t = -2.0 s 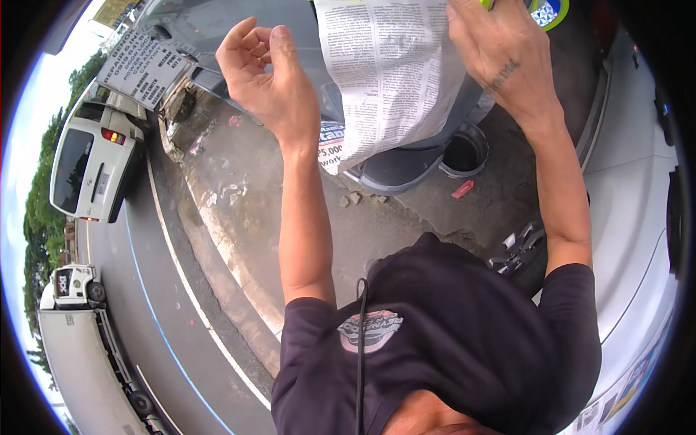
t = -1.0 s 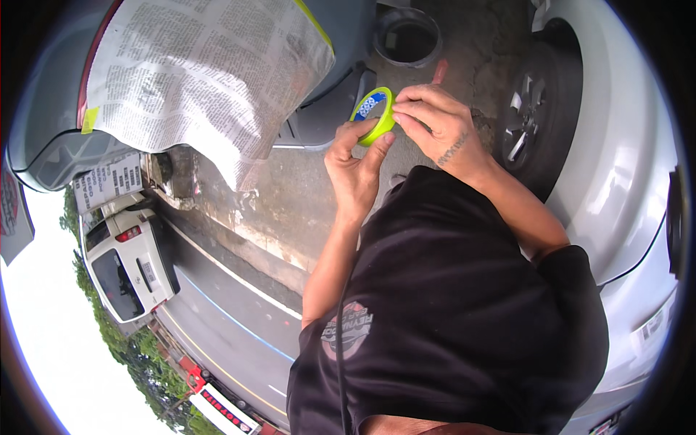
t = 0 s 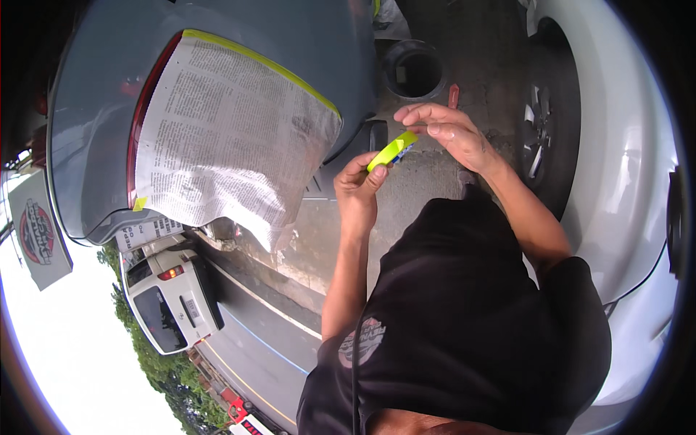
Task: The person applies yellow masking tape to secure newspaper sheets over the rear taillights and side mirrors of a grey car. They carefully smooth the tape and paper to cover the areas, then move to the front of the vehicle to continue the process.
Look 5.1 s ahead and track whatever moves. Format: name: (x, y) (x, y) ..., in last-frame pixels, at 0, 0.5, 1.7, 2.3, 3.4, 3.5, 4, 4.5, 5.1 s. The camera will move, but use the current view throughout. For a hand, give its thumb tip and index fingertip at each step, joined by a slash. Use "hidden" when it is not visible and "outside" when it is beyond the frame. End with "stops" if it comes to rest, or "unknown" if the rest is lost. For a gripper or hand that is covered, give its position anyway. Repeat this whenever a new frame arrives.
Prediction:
roll of yellow masking tape: (391, 152) (393, 147) (352, 86) (252, 52) (284, 75) (282, 78) (288, 67) (386, 148) (373, 146)
left hand: (386, 165)/(384, 153) (384, 154)/(382, 149) (273, 103)/(262, 65) (218, 100)/(193, 80) (212, 82)/(175, 65) (212, 83)/(173, 69) (185, 97)/(158, 80) (395, 159)/(385, 147) (391, 167)/(381, 153)
right hand: (428, 128)/(413, 134) (409, 154)/(399, 152) (316, 45)/(312, 53) (184, 48)/(197, 48) (236, 55)/(195, 41) (235, 61)/(197, 42) (230, 46)/(207, 39) (373, 106)/(356, 97) (397, 146)/(394, 136)

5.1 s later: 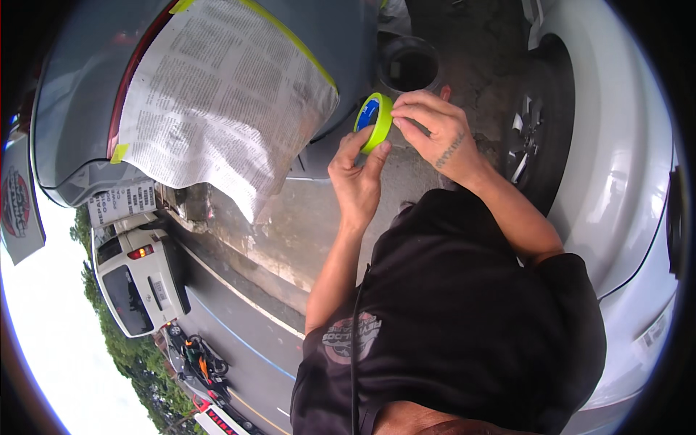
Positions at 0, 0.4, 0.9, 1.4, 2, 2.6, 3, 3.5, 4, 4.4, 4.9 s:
roll of yellow masking tape: (373, 122) (372, 137) (372, 135) (376, 140) (337, 32) (240, 18) (187, 34) outside outside outside outside
left hand: (389, 145)/(379, 131) (398, 155)/(391, 140) (402, 144)/(392, 131) (377, 161)/(378, 140) (253, 98)/(215, 68) (234, 64)/(210, 65) (133, 161)/(140, 164) (129, 156)/(140, 156) (131, 159)/(133, 162) (250, 42)/(199, 26) (269, 56)/(204, 15)
right hand: (399, 123)/(397, 113) (401, 140)/(400, 135) (404, 130)/(405, 124) (406, 130)/(384, 112) (352, 46)/(345, 31) (283, 47)/(233, 28) (260, 21)/(175, 57) outside outside outside outside

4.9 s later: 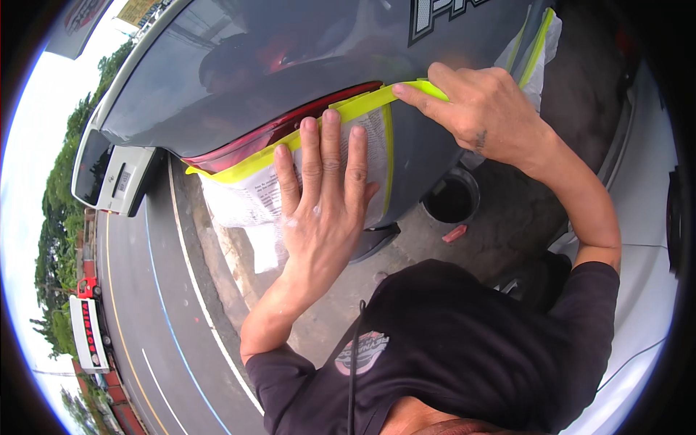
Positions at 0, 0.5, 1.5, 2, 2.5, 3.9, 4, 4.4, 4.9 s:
roll of yellow masking tape: (432, 91) (416, 90) (419, 155) (350, 172) (294, 199) (262, 174) (261, 174) (267, 177) (326, 142)
left hand: (364, 190)/(353, 126) (378, 152)/(386, 106) (287, 193)/(219, 153) (230, 183)/(193, 164) (255, 207)/(259, 197) (197, 146)/(199, 152) (196, 146)/(197, 153) (214, 153)/(199, 141) (221, 177)/(199, 145)
right hand: (442, 106)/(404, 85) (426, 107)/(408, 91) (447, 168)/(414, 130) (383, 189)/(336, 153) (329, 219)/(270, 209) (308, 192)/(236, 187) (307, 191)/(237, 186) (313, 201)/(239, 197) (369, 158)/(290, 146)

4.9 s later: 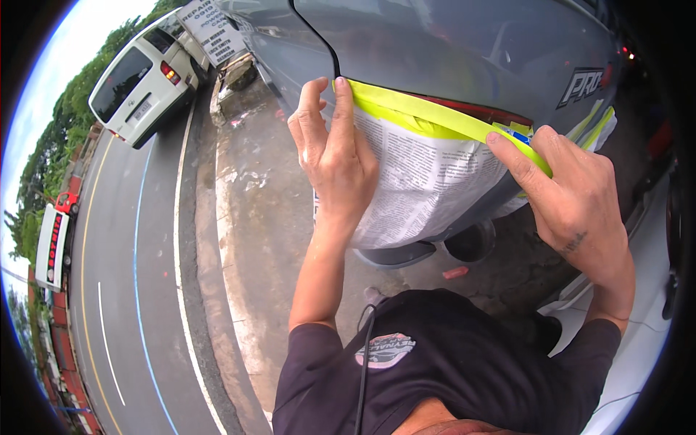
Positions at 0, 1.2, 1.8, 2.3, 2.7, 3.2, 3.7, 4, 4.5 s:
roll of yellow masking tape: (522, 150) (538, 142) (548, 149) (527, 137) (526, 136) (551, 145) (531, 140) (557, 156) (541, 145)
left hand: (342, 126)/(347, 81) (352, 167)/(367, 102) (350, 174)/(372, 104) (355, 182)/(391, 111) (362, 176)/(394, 108) (367, 185)/(396, 107) (429, 178)/(431, 116) (456, 174)/(426, 117) (467, 173)/(459, 119)
right hand: (538, 177)/(499, 136) (533, 173)/(506, 132) (543, 182)/(516, 141) (532, 163)/(506, 124) (534, 163)/(507, 124) (550, 168)/(529, 129) (539, 162)/(515, 123) (548, 189)/(538, 149) (548, 162)/(524, 129)

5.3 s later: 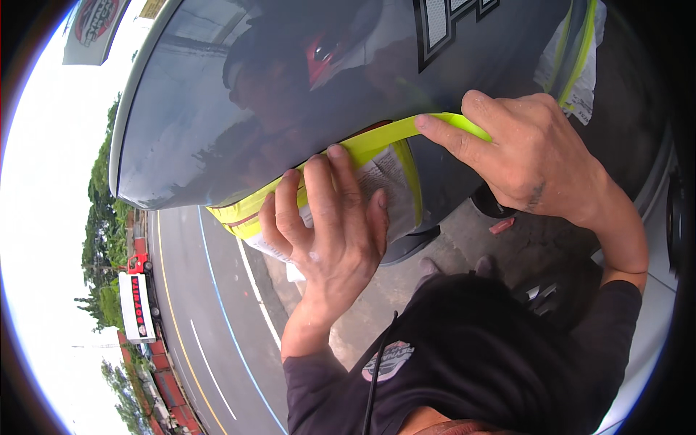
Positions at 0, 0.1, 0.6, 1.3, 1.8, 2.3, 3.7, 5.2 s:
roll of yellow masking tape: (468, 127) (462, 126) (461, 114) (482, 137) (471, 145) (461, 154) (437, 179) (468, 222)
left hand: (370, 193)/(334, 155) (370, 192)/(336, 153) (377, 172)/(364, 136) (371, 140)/(370, 126) (366, 154)/(366, 129) (365, 160)/(370, 126) (356, 160)/(380, 130) (414, 195)/(399, 131)
right hand: (481, 143)/(428, 118) (477, 139)/(425, 115) (464, 129)/(427, 112) (459, 114)/(437, 100) (451, 120)/(434, 103) (450, 132)/(432, 115) (431, 155)/(419, 134) (462, 211)/(451, 182)

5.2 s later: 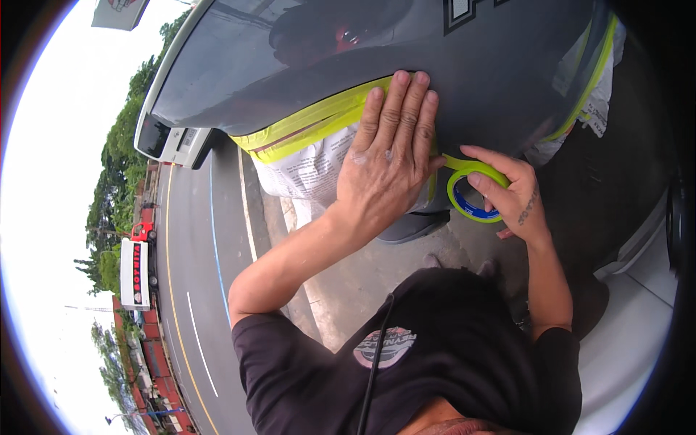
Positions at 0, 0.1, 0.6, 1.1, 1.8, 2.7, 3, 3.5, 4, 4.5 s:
roll of yellow masking tape: (478, 191) (483, 192) (436, 185) (356, 190) (418, 104) (433, 127) (456, 112) (515, 209) (489, 213) (470, 266)
left hand: (430, 158)/(421, 94) (419, 164)/(395, 95) (310, 162)/(267, 128) (307, 183)/(307, 183) (254, 140)/(263, 147) (422, 157)/(385, 102) (437, 149)/(398, 94) (338, 159)/(289, 119) (456, 253)/(452, 222) (463, 252)/(462, 252)
right hand: (474, 180)/(465, 153) (480, 182)/(471, 156) (452, 197)/(425, 157) (388, 201)/(334, 188) (435, 119)/(369, 114) (422, 99)/(403, 83) (458, 101)/(461, 94) (510, 209)/(495, 169) (499, 221)/(491, 190) (471, 277)/(473, 252)

